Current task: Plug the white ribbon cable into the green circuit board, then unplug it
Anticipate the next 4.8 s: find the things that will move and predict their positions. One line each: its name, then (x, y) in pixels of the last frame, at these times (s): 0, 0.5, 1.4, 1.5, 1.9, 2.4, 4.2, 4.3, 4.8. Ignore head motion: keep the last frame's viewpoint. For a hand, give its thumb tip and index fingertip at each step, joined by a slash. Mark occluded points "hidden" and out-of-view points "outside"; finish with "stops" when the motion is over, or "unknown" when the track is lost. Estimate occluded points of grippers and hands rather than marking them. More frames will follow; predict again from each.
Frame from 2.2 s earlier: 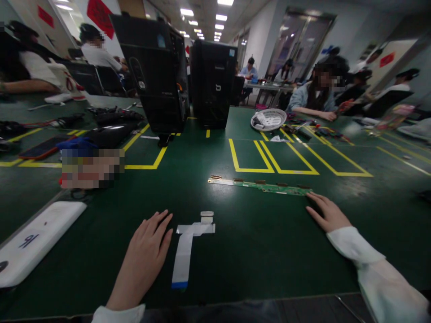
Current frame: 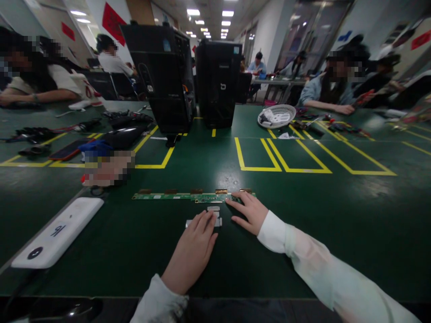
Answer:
long green circuit board: (195, 196) (195, 196) (195, 196) (195, 196) (194, 197) (191, 196) (362, 205) (360, 200) (354, 193)
white ribbon cable: (197, 235) (200, 229) (200, 227) (200, 228) (201, 229) (201, 229) (342, 206) (339, 199) (338, 192)
left hand: (215, 234)/(219, 217) (220, 230)/(222, 213) (218, 226)/(220, 210) (210, 226)/(214, 210) (172, 233)/(175, 216) (176, 229)/(177, 212) stops
right hand: (232, 217)/(226, 201) (232, 217)/(226, 201) (232, 218)/(226, 201) (233, 217)/(226, 201) (233, 217)/(226, 200) (221, 225)/(213, 208) (362, 223)/(368, 219) (360, 215)/(369, 214) (351, 203)/(363, 204)

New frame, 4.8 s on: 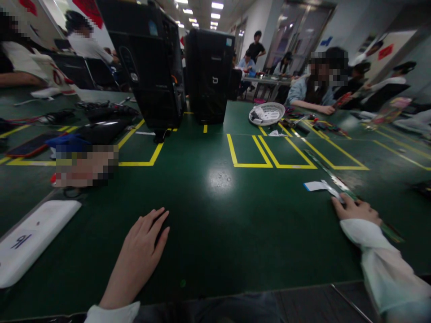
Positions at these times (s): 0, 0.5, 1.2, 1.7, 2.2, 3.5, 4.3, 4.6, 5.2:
long green circuit board: (341, 186) (343, 187) (343, 187) (343, 187) (343, 187) (314, 195) (286, 191) (254, 191) (222, 188)
white ribbon cable: (323, 186) (321, 192) (200, 227) (181, 242) stops
right hand: (334, 196)/(343, 196) (330, 197)/(335, 195) (222, 219)/(213, 209) (210, 236)/(199, 217) (226, 213)/(217, 196) (337, 202)/(335, 193) (330, 203)/(330, 200) (302, 206)/(298, 196) (272, 203)/(267, 192)

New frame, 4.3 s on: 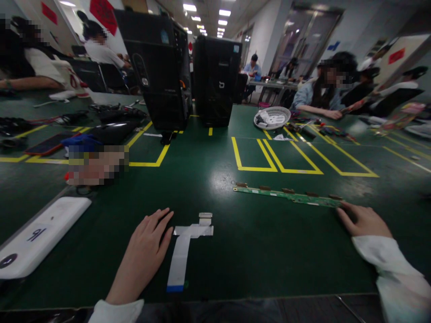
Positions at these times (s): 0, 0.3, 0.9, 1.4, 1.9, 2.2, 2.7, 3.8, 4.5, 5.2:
long green circuit board: (291, 196) (258, 195) (226, 191) (202, 187) (200, 188) (192, 194) stops
white ribbon cable: (184, 245) (184, 245) (184, 245) (184, 245) (184, 245) (184, 245) (191, 237) (197, 229) stops
left hand: (173, 230)/(174, 212) (173, 230)/(173, 212) (172, 230)/(173, 211) (172, 229)/(173, 212) (172, 230)/(173, 212) (180, 232)/(184, 215) (220, 242)/(217, 219) (230, 230)/(223, 210) (225, 228)/(223, 210) (160, 236)/(163, 218)
right hand: (338, 210)/(337, 207) (308, 212)/(304, 201) (276, 208)/(271, 196) (250, 201)/(244, 192) (236, 205)/(230, 193) (231, 219)/(224, 202) (232, 216)/(224, 201) (233, 218)/(224, 201) (233, 219)/(224, 201) (233, 216)/(224, 200)

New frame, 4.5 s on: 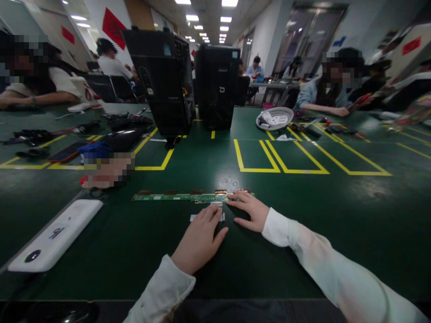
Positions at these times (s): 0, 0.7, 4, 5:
long green circuit board: (194, 197) (195, 197) (349, 192) (349, 192)
white ribbon cable: (200, 229) (200, 230) hidden (183, 242)
left hand: (226, 228)/(224, 211) (164, 236)/(167, 219) (171, 228)/(172, 214) (162, 224)/(162, 211)

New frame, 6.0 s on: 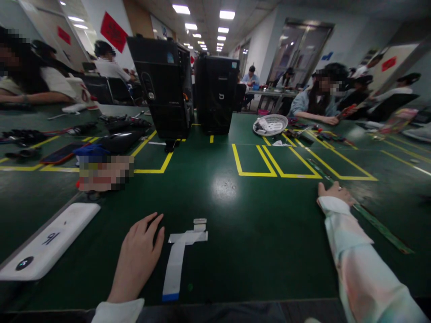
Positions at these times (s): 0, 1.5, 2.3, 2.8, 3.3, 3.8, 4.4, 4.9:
long green circuit board: (349, 198) (292, 191) (235, 185) (223, 188) (196, 199) (199, 198) stops
white ribbon cable: (179, 252) (179, 252) (179, 252) (179, 252) (179, 252) (182, 248) (202, 231) (203, 230)
left hand: (164, 229)/(161, 215) (164, 229)/(161, 216) (164, 229)/(160, 216) (164, 229)/(160, 216) (165, 229)/(163, 214) (206, 247)/(210, 226) (227, 232)/(224, 213) (226, 228)/(226, 212)
right hand: (321, 183)/(336, 184) (337, 202)/(338, 195) (279, 197)/(275, 188) (257, 203)/(252, 189) (230, 216)/(226, 202) stops

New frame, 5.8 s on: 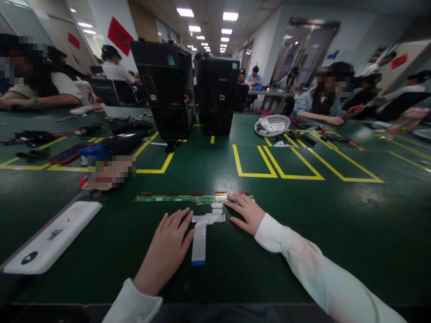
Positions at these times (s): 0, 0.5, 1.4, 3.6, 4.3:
long green circuit board: (195, 199) (195, 199) (243, 205) (344, 194) (344, 194)
white ribbon cable: (201, 230) (202, 231) (256, 240) hidden (222, 205)
left hand: (193, 230)/(194, 213) (173, 233)/(172, 216) unknown
right hand: (231, 218)/(224, 203) (225, 224)/(217, 209) (273, 242)/(261, 224) unknown

